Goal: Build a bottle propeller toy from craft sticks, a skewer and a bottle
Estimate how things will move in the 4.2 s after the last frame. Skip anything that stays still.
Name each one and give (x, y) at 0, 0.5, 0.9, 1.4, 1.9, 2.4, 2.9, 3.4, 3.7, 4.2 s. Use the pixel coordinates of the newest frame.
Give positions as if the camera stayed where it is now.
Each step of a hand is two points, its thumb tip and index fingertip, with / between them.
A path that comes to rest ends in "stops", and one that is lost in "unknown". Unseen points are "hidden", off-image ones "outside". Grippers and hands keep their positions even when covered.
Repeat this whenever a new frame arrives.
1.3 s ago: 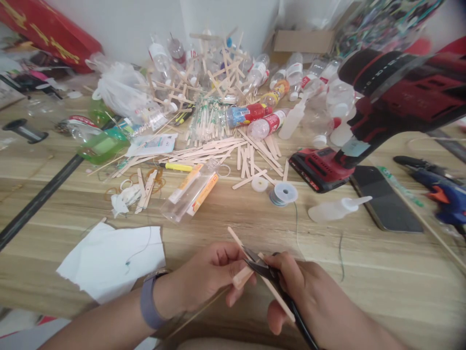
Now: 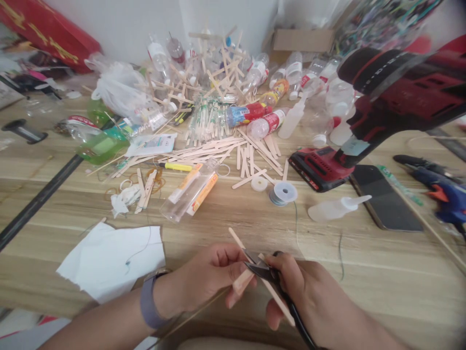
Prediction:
black scissors: (277, 280) (277, 283) (288, 266) (279, 271) (277, 274) (276, 280) (279, 286) (306, 263) (296, 266) (281, 280)
craft stick propeller on a skewer: (255, 268) (253, 266) (250, 257) (250, 258) (252, 264) (254, 270) (254, 270) (249, 260) (252, 264) (254, 270)
left hand: (253, 265)/(254, 285) (256, 266)/(251, 284) (252, 257)/(249, 273) (252, 260)/(250, 276) (256, 265)/(251, 283) (259, 273)/(256, 291) (257, 270)/(253, 289) (247, 255)/(241, 286) (249, 262)/(250, 287) (254, 270)/(251, 290)
right hand: (269, 286)/(262, 278) (267, 280)/(267, 286) (272, 265)/(266, 252) (264, 301)/(267, 265) (263, 327)/(266, 279) (257, 349)/(266, 286) (263, 294)/(265, 286) (284, 281)/(282, 244) (277, 265)/(274, 252) (276, 280)/(263, 277)

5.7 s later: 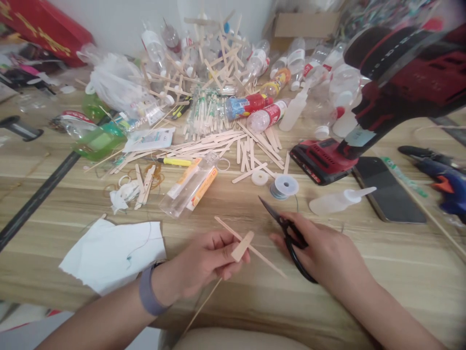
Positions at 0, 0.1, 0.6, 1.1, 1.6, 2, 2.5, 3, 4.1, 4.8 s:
black scissors: (288, 232) (287, 220) (287, 216) stops
craft stick propeller on a skewer: (245, 244) (246, 245) (259, 263) (258, 266) (257, 262) (256, 265) (256, 261) (256, 259) (258, 246) (268, 240)
left hand: (247, 247)/(243, 264) (246, 246)/(243, 263) (256, 261)/(255, 283) (260, 265)/(256, 288) (258, 265)/(254, 282) (262, 265)/(256, 286) (260, 262)/(254, 281) (257, 259)/(253, 281) (259, 250)/(257, 273) (259, 251)/(259, 271)
right hand: (278, 231)/(278, 220) (285, 224)/(281, 209) (274, 254)/(261, 254) (259, 265)/(253, 261) (263, 267)/(262, 277) (262, 269)/(266, 284) (263, 264)/(262, 277) (261, 261)/(261, 272) (265, 254)/(251, 254) (275, 247)/(264, 247)

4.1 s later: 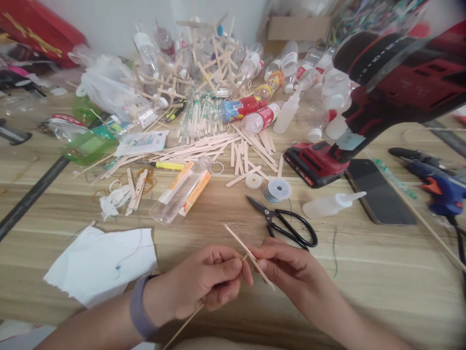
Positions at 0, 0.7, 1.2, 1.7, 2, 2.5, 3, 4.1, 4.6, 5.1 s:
craft stick propeller on a skewer: (248, 254) (258, 247) (258, 247) (258, 245) (257, 246) (254, 250) (243, 266) (244, 272) (246, 261) (258, 247)
left hand: (248, 259)/(247, 281) (248, 260)/(250, 279) (252, 258)/(251, 280) (251, 257)/(250, 278) (251, 258)/(251, 279) (250, 254)/(247, 274) (253, 262)/(244, 286) (255, 265)/(242, 295) (247, 256)/(237, 288) (244, 257)/(243, 277)
right hand: (255, 263)/(242, 262) (265, 255)/(255, 254) (264, 256)/(255, 258) (264, 254)/(254, 256) (264, 254)/(254, 254) (260, 258)/(249, 258) (253, 274)/(250, 284) (254, 277)/(255, 295) (257, 271)/(254, 269) (268, 252)/(266, 256)

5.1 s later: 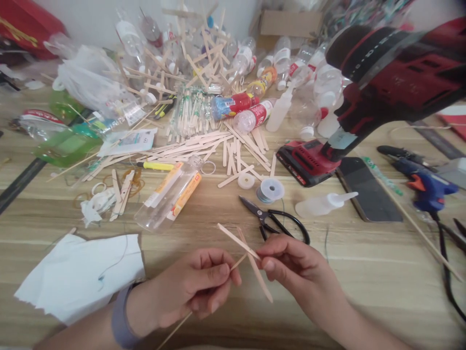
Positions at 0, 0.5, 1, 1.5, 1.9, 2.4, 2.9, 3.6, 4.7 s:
craft stick propeller on a skewer: (250, 252) (234, 227) (243, 239) (259, 268) (272, 217) (334, 196) (442, 179) outside outside
white plastic bottle cap: (246, 180) (246, 180) (246, 180) (246, 180) (246, 180) (246, 180) (247, 182) (214, 246) (223, 244)
left hand: (235, 264)/(234, 284) (224, 249)/(220, 266) (235, 265)/(231, 280) (251, 293)/(244, 324) (272, 262)/(262, 270) (271, 195)/(267, 190) (250, 186)/(246, 180) (217, 261)/(219, 234) (221, 257)/(227, 237)
right hand: (260, 257)/(258, 261) (261, 261)/(268, 285) (248, 288)/(265, 309) (270, 300)/(258, 291) (262, 319)/(240, 299) (278, 296)/(266, 293) (311, 260)/(298, 265) (405, 235)/(405, 234) (381, 234)/(379, 236)

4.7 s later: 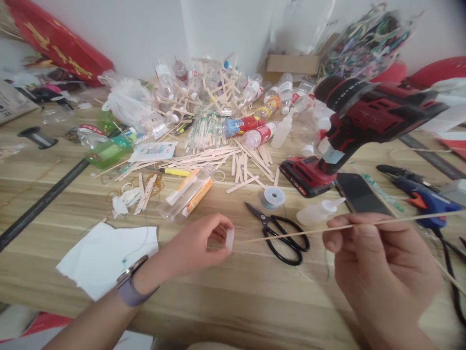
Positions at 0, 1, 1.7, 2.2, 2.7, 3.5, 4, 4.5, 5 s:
craft stick propeller on a skewer: (430, 216) (440, 205) (445, 203) (444, 205) (327, 203) (297, 204) (290, 211) (278, 239) (263, 252)
white plastic bottle cap: (229, 239) (227, 257) (226, 254) (226, 249) (238, 255) (283, 228) (289, 212) (271, 245) (251, 268)
left hand: (227, 249)/(233, 234) (233, 244)/(241, 241) (221, 259)/(245, 246) (228, 262)/(240, 236) (243, 266)/(245, 235) (250, 261)/(253, 271) (248, 271)/(245, 287) unknown
right hand: (352, 222)/(353, 225) (339, 228)/(335, 233) (329, 226)/(325, 229) (332, 226)/(329, 227) (257, 255)/(246, 251) (270, 231)/(264, 227) (285, 226)/(261, 223) (263, 253)/(253, 265) (261, 249)/(251, 257)

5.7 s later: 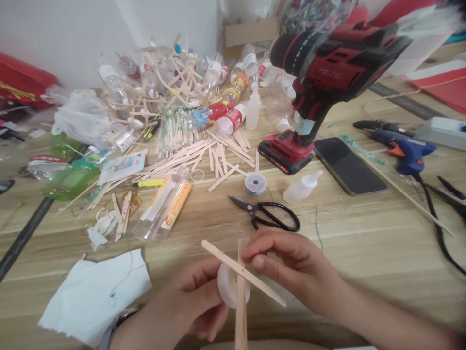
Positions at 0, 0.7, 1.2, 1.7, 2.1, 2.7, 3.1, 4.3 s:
craft stick propeller on a skewer: (241, 270) (245, 275) (253, 284) (257, 283) (256, 285) (256, 288) (256, 289) (260, 293)
white plastic bottle cap: (232, 285) (237, 285) (246, 296) (250, 295) (251, 297) (251, 298) (252, 299) (254, 304)
left hand: (236, 273)/(241, 295) (246, 276)/(237, 300) (256, 286)/(247, 314) (258, 289)/(248, 315) (258, 290)/(252, 313) (259, 292)/(248, 317) (260, 289)/(248, 317) (265, 296)/(253, 324)
right hand: (249, 258)/(243, 264) (243, 269)/(251, 276) (247, 257)/(242, 267) (245, 263)/(247, 276) (245, 264)/(248, 280) (249, 265)/(255, 285) (249, 265)/(251, 286) (252, 264)/(259, 285)

